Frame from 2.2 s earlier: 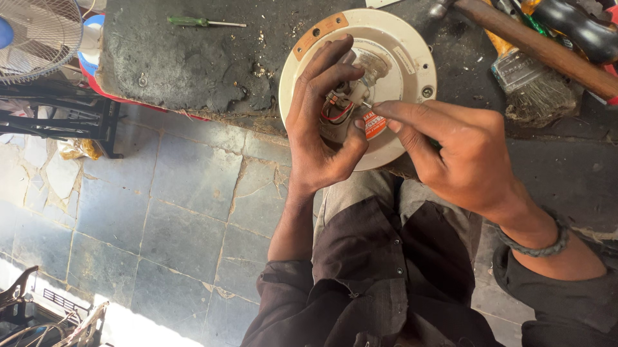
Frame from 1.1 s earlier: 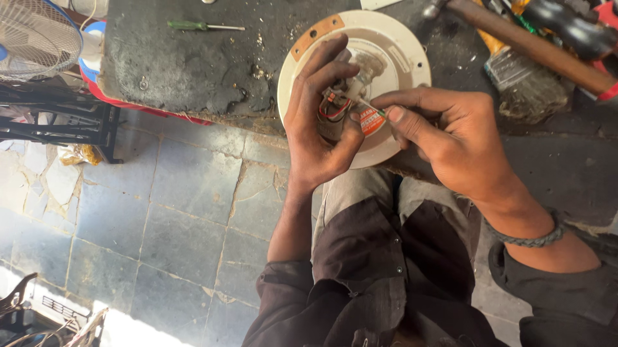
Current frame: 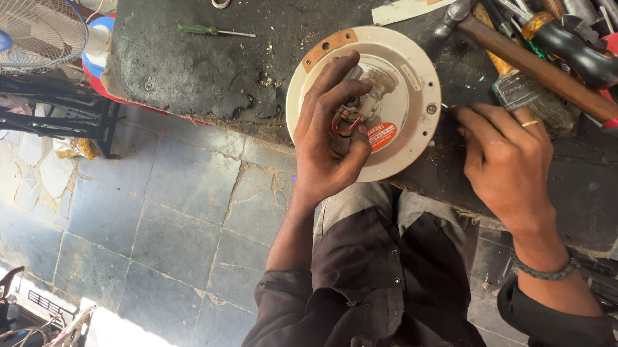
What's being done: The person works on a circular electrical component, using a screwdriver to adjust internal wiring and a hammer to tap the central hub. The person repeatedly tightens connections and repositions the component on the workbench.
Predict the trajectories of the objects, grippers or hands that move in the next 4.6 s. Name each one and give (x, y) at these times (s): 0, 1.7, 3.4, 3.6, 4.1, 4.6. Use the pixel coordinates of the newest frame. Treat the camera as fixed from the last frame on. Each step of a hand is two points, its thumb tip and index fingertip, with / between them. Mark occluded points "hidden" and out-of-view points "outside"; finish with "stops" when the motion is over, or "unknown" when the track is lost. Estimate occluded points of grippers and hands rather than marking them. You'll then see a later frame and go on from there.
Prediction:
round cream fan motor housing: (364, 103) (341, 109) stops
green-handled tester screwdriver: (478, 120) (464, 130) (454, 129) (456, 130) (453, 134) (466, 128)
right hand: (468, 126)/(462, 111) (455, 129)/(450, 115) (457, 132)/(453, 118) (455, 132)/(450, 116) (449, 143)/(442, 123) (466, 133)/(460, 117)

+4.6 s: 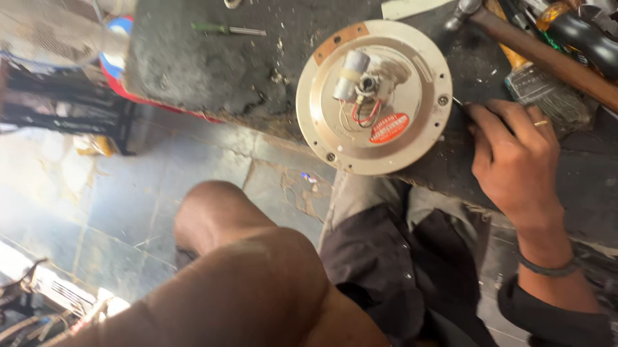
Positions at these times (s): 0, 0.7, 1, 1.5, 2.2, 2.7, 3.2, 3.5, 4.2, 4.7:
round cream fan motor housing: (374, 97) (374, 97) (374, 97) (374, 97) (374, 97) (374, 97) (385, 106) (390, 97) (391, 99) (387, 104)
green-handled tester screwdriver: (482, 123) (475, 133) (480, 140) (485, 125) (509, 138) (490, 125) (511, 120) (488, 135) (441, 125) (436, 126)
right hand: (482, 128)/(476, 112) (470, 143)/(466, 126) (475, 147)/(471, 125) (480, 128)/(473, 112) (501, 135)/(495, 122) (495, 129)/(497, 121) (503, 125)/(516, 121) (477, 137)/(489, 127) (441, 131)/(449, 121) (426, 126)/(443, 112)

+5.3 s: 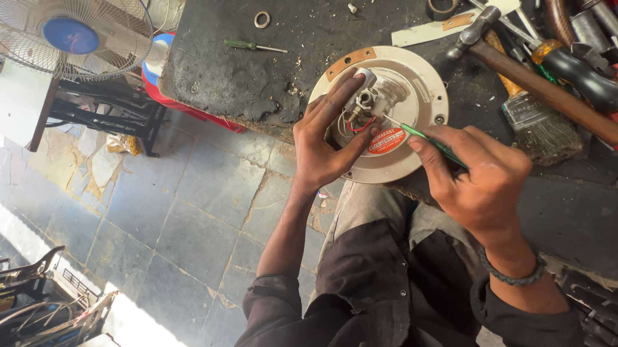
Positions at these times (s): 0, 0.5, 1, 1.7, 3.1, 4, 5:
round cream fan motor housing: (378, 114) (382, 117) (388, 118) (388, 119) (386, 114) (376, 116) (362, 118)
right hand: (416, 142)/(430, 130) (420, 139)/(424, 133) (423, 146)/(430, 136) (413, 145)/(423, 136) (413, 153)/(423, 139) (411, 152)/(421, 142) (406, 139)/(415, 134)

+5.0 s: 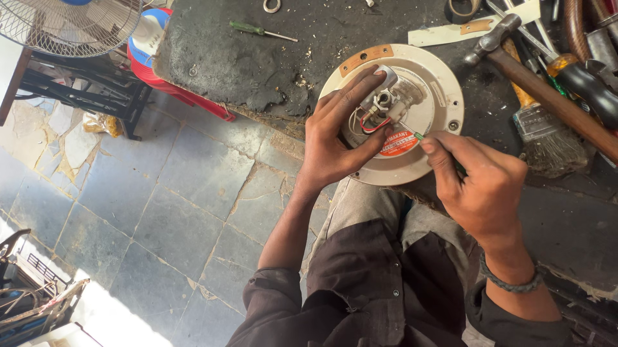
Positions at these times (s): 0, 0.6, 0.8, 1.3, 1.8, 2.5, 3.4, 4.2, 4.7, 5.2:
green-handled tester screwdriver: (435, 148) (421, 153) (423, 155) (424, 159) (425, 158) (434, 155) (442, 152) (432, 159) stops
left hand: (391, 132)/(384, 67) (388, 132)/(389, 75) (388, 131)/(387, 79) stops
right hand: (421, 138)/(431, 134) (422, 155)/(415, 133) (427, 161)/(409, 134) (421, 148)/(410, 134) (423, 152)/(414, 133) (432, 150)/(420, 134) (438, 148)/(424, 131) (429, 146)/(429, 133) (424, 149)/(425, 134) (427, 152)/(419, 133)

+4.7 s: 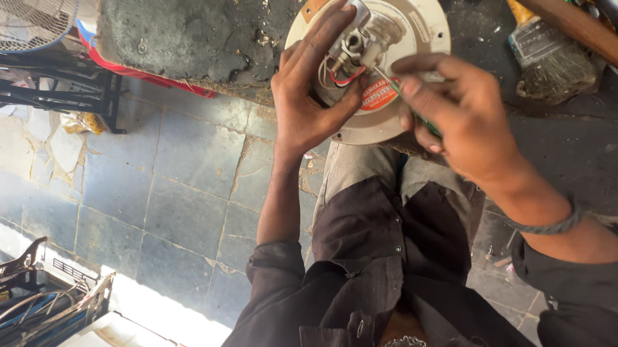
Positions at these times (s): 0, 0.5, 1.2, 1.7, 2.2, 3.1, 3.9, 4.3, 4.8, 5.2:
green-handled tester screwdriver: (411, 104) (416, 105) (413, 109) (408, 105) (413, 109) (465, 104) (443, 115) (440, 107) (432, 108) (431, 105)
left hand: (357, 83)/(344, 21) (361, 82)/(344, 20) (358, 84)/(344, 25) (355, 84)/(340, 23) (354, 84)/(340, 23) (352, 83)/(338, 20) (365, 63)/outside (361, 70)/outside (365, 65)/outside (361, 71)/outside
right hand: (400, 98)/(400, 79) (405, 101)/(393, 79) (404, 94)/(390, 77) (395, 97)/(385, 79) (403, 99)/(389, 89) (443, 111)/(442, 77) (437, 115)/(430, 92) (427, 114)/(428, 89) (419, 109)/(421, 87) (418, 105)/(418, 83)

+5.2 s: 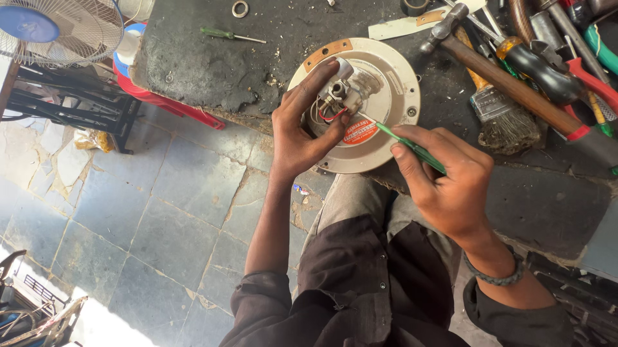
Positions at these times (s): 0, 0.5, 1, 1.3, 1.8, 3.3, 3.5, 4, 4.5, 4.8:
green-handled tester screwdriver: (406, 144) (393, 145) (388, 137) (427, 133) hidden hidden hidden hidden hidden hidden
wooden-handled ball-peen hammer: (508, 84) (508, 84) (508, 84) (508, 84) (509, 78) (480, 158) (481, 156) (448, 116) (429, 113) (418, 116)
left hand: (352, 113)/(339, 47) (344, 122)/(331, 63) (344, 119)/(332, 66) (345, 117)/(333, 62) (368, 115)/(345, 57) (379, 103)/(353, 62) (380, 104)/(354, 61) (381, 101)/(354, 57) stops
right hand: (395, 142)/(396, 125) (382, 143)/(386, 131) (375, 144)/(391, 128) (399, 118)/(406, 113) (493, 112)/(513, 81) (487, 175)/(475, 157) (487, 177)/(477, 158) (462, 141)/(455, 117) (438, 137)/(431, 115) (437, 139)/(427, 118)

